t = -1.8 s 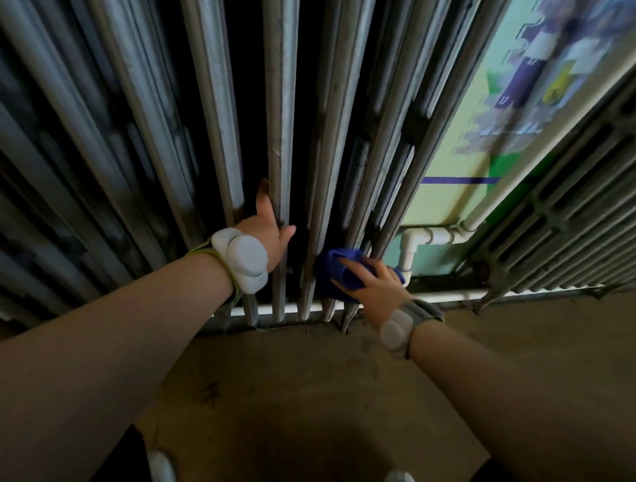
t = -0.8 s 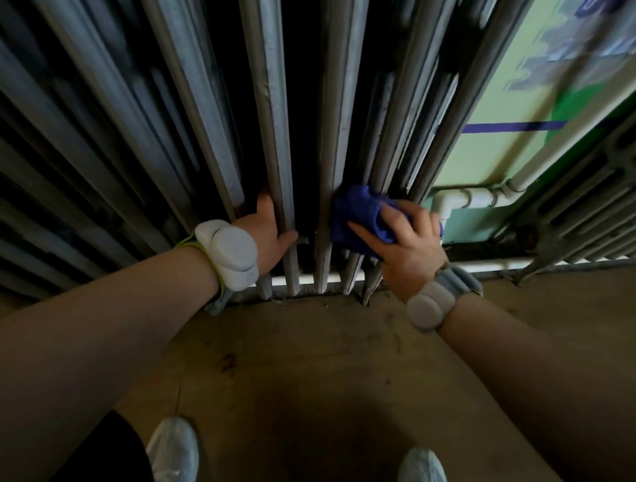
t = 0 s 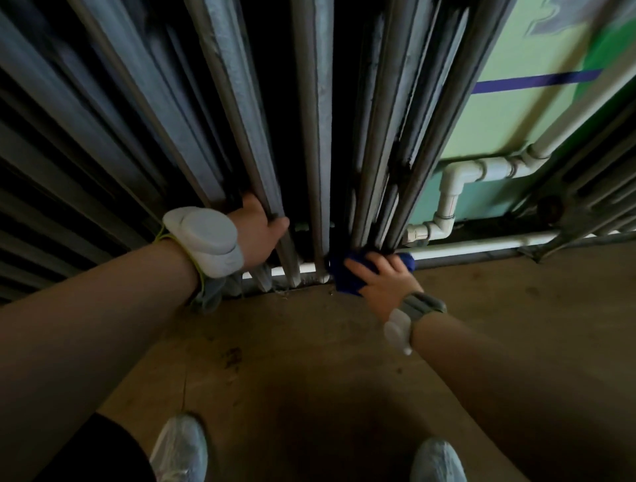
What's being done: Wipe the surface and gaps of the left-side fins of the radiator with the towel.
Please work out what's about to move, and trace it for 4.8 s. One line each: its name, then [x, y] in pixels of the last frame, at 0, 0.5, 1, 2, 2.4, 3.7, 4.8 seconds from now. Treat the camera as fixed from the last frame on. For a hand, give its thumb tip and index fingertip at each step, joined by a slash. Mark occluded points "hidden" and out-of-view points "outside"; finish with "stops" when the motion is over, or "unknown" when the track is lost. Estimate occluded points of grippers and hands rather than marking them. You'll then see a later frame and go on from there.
blue towel: [358, 270] [347, 274] [343, 84] hidden outside outside [308, 2]
left hand: [286, 212]/[252, 196] [268, 200]/[245, 153] outside outside outside [110, 15]/outside [159, 87]/[129, 44]
right hand: [375, 308]/[365, 302] [351, 285]/[332, 272] [379, 123]/[325, 85] unknown

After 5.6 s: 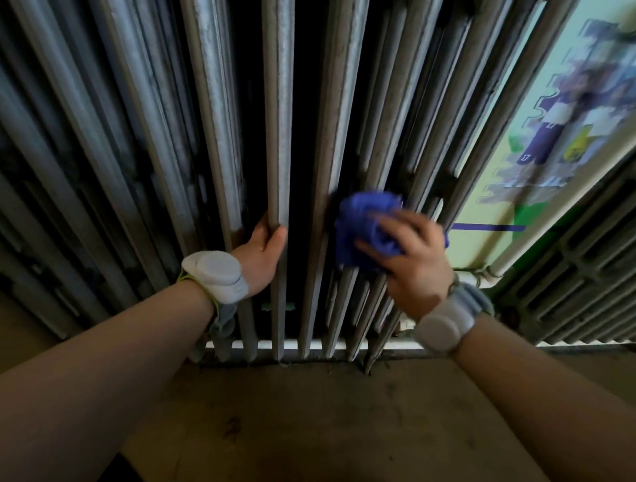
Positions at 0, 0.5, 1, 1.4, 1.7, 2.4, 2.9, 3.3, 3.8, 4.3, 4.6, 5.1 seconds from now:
blue towel: [370, 229] [352, 290] [356, 269] [349, 277] [343, 321] [335, 335] [323, 206] outside [330, 129] [336, 118] [324, 85] [327, 198]
left hand: [282, 227]/[268, 209] [286, 237]/[263, 222] [291, 252]/[264, 226] [288, 258]/[262, 236] [287, 260]/[254, 240] [291, 261]/[259, 242] [205, 138]/[200, 141] [144, 102]/[109, 82] [173, 131]/[135, 108] [189, 145]/[135, 119] [194, 153]/[135, 121] [196, 161]/[138, 130]
right hand: [380, 246]/[355, 231] [358, 321]/[341, 295] [353, 294]/[353, 265] [347, 298]/[340, 281] [344, 343]/[330, 329] [336, 355]/[317, 341] [343, 228]/[309, 203] outside [356, 159]/[311, 128] [350, 166]/[319, 132] [358, 122]/[315, 80] [338, 229]/[319, 207]

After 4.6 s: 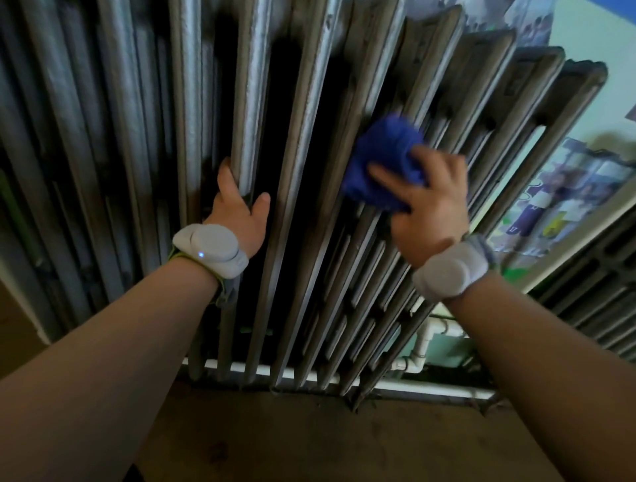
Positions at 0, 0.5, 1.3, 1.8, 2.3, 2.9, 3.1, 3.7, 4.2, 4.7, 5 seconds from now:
blue towel: [385, 162] [358, 241] [341, 292] [353, 260] [353, 278] [321, 349] [344, 304] [313, 366] [308, 379] [316, 320] [342, 215]
left hand: [264, 191]/[218, 158] [263, 197]/[218, 165] [262, 203]/[217, 166] [259, 213]/[218, 180] [258, 222]/[218, 190] [251, 254]/[210, 226] [251, 255]/[208, 226] [257, 257]/[209, 229] [253, 264]/[215, 228] [202, 223]/[203, 222] [195, 201]/[182, 165]
right hand: [407, 193]/[378, 157] [366, 269]/[350, 247] [344, 312]/[336, 286] [348, 283]/[343, 259] [356, 293]/[345, 275] [336, 398]/[323, 382] [337, 325]/[343, 297] [323, 396]/[308, 387] [305, 393]/[295, 379] [325, 335]/[308, 331] [344, 254]/[338, 202]

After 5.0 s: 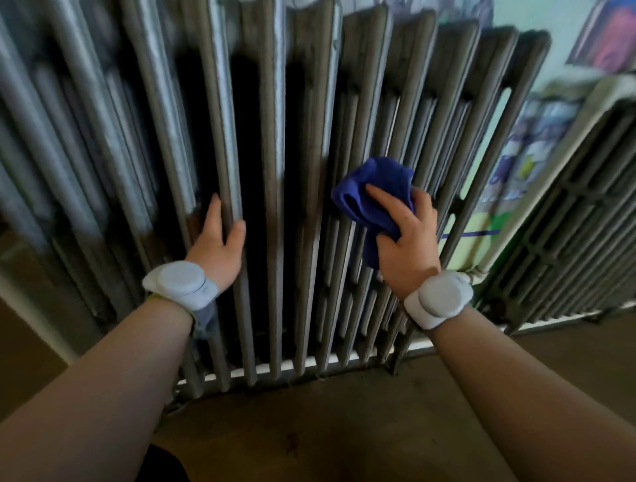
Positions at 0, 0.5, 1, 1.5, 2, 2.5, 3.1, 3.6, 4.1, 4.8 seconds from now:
blue towel: [375, 197] [380, 29] [378, 122] [353, 215] [359, 159] [355, 191] [340, 285] [340, 305] [346, 244] [348, 245]
left hand: [245, 218]/[220, 189] [236, 207]/[219, 188] [233, 202]/[215, 180] [230, 202]/[215, 183] [232, 203]/[219, 184] [230, 205]/[214, 185] [239, 218]/[215, 189] [248, 233]/[218, 212] [253, 238]/[217, 215] [256, 245]/[215, 216]
right hand: [385, 228]/[369, 186] [371, 91]/[365, 32] [383, 159]/[364, 117] [374, 256]/[348, 242] [366, 197]/[347, 165] [371, 212]/[347, 186] [354, 305]/[330, 284] [346, 336]/[326, 313] [354, 271]/[339, 245] [360, 268]/[341, 245]

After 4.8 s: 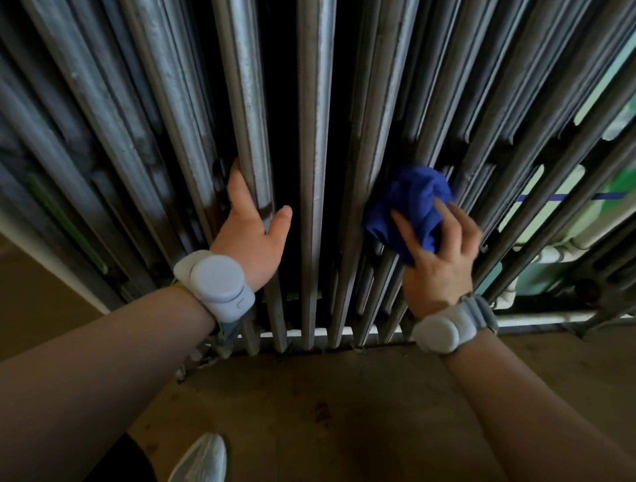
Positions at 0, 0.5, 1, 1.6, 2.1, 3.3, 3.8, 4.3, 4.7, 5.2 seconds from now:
blue towel: [411, 209] [379, 319] [387, 290] [381, 312] [368, 345] outside outside [362, 198] [388, 73] [388, 110]
left hand: [285, 201]/[230, 157] [285, 219]/[238, 188] [283, 257]/[255, 242] [281, 265]/[253, 246] [281, 266]/[247, 247] [238, 95]/[247, 89] [239, 104]/[238, 84] [238, 103]/[235, 83] [240, 109]/[235, 80] [251, 149]/[244, 120]
right hand: [424, 241]/[403, 208] [379, 351]/[359, 332] [381, 309]/[382, 274] [385, 356]/[375, 301] [371, 362]/[358, 354] [417, 18]/outside outside [387, 217]/[340, 198] [397, 142]/[364, 83] [405, 161]/[370, 99]

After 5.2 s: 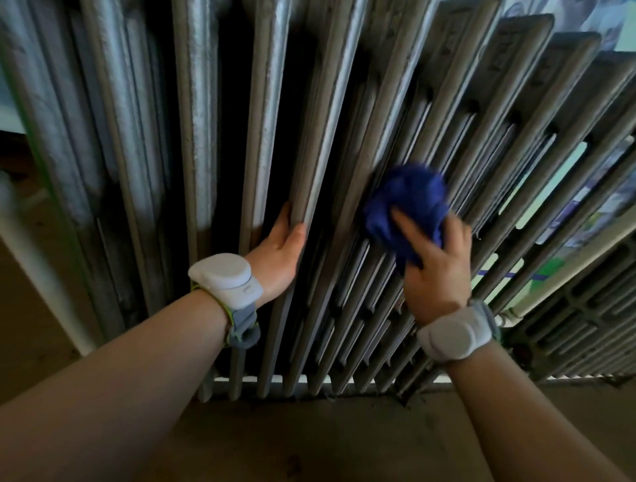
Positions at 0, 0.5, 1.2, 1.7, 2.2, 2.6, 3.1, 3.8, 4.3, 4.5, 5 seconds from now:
blue towel: [407, 211] [349, 332] [342, 340] [344, 343] [346, 351] [329, 385] [341, 326] [412, 21] [360, 163] [387, 100] [337, 225]
left hand: [302, 221]/[292, 194] [295, 235]/[283, 214] [294, 258]/[274, 247] [299, 279]/[271, 262] [299, 290]/[265, 258] [308, 303]/[268, 263] [291, 234]/[281, 231] [252, 212]/[214, 172] [250, 178]/[247, 163] [248, 180]/[245, 164] [246, 177]/[242, 156]
right hand: [414, 245]/[398, 204] [360, 383]/[336, 359] [344, 375]/[335, 329] [344, 386]/[333, 350] [344, 370]/[340, 351] [329, 407]/[317, 400] [358, 342]/[334, 329] [397, 105]/[394, 31] [380, 206]/[347, 155] [381, 168]/[368, 101] [361, 257]/[326, 219]

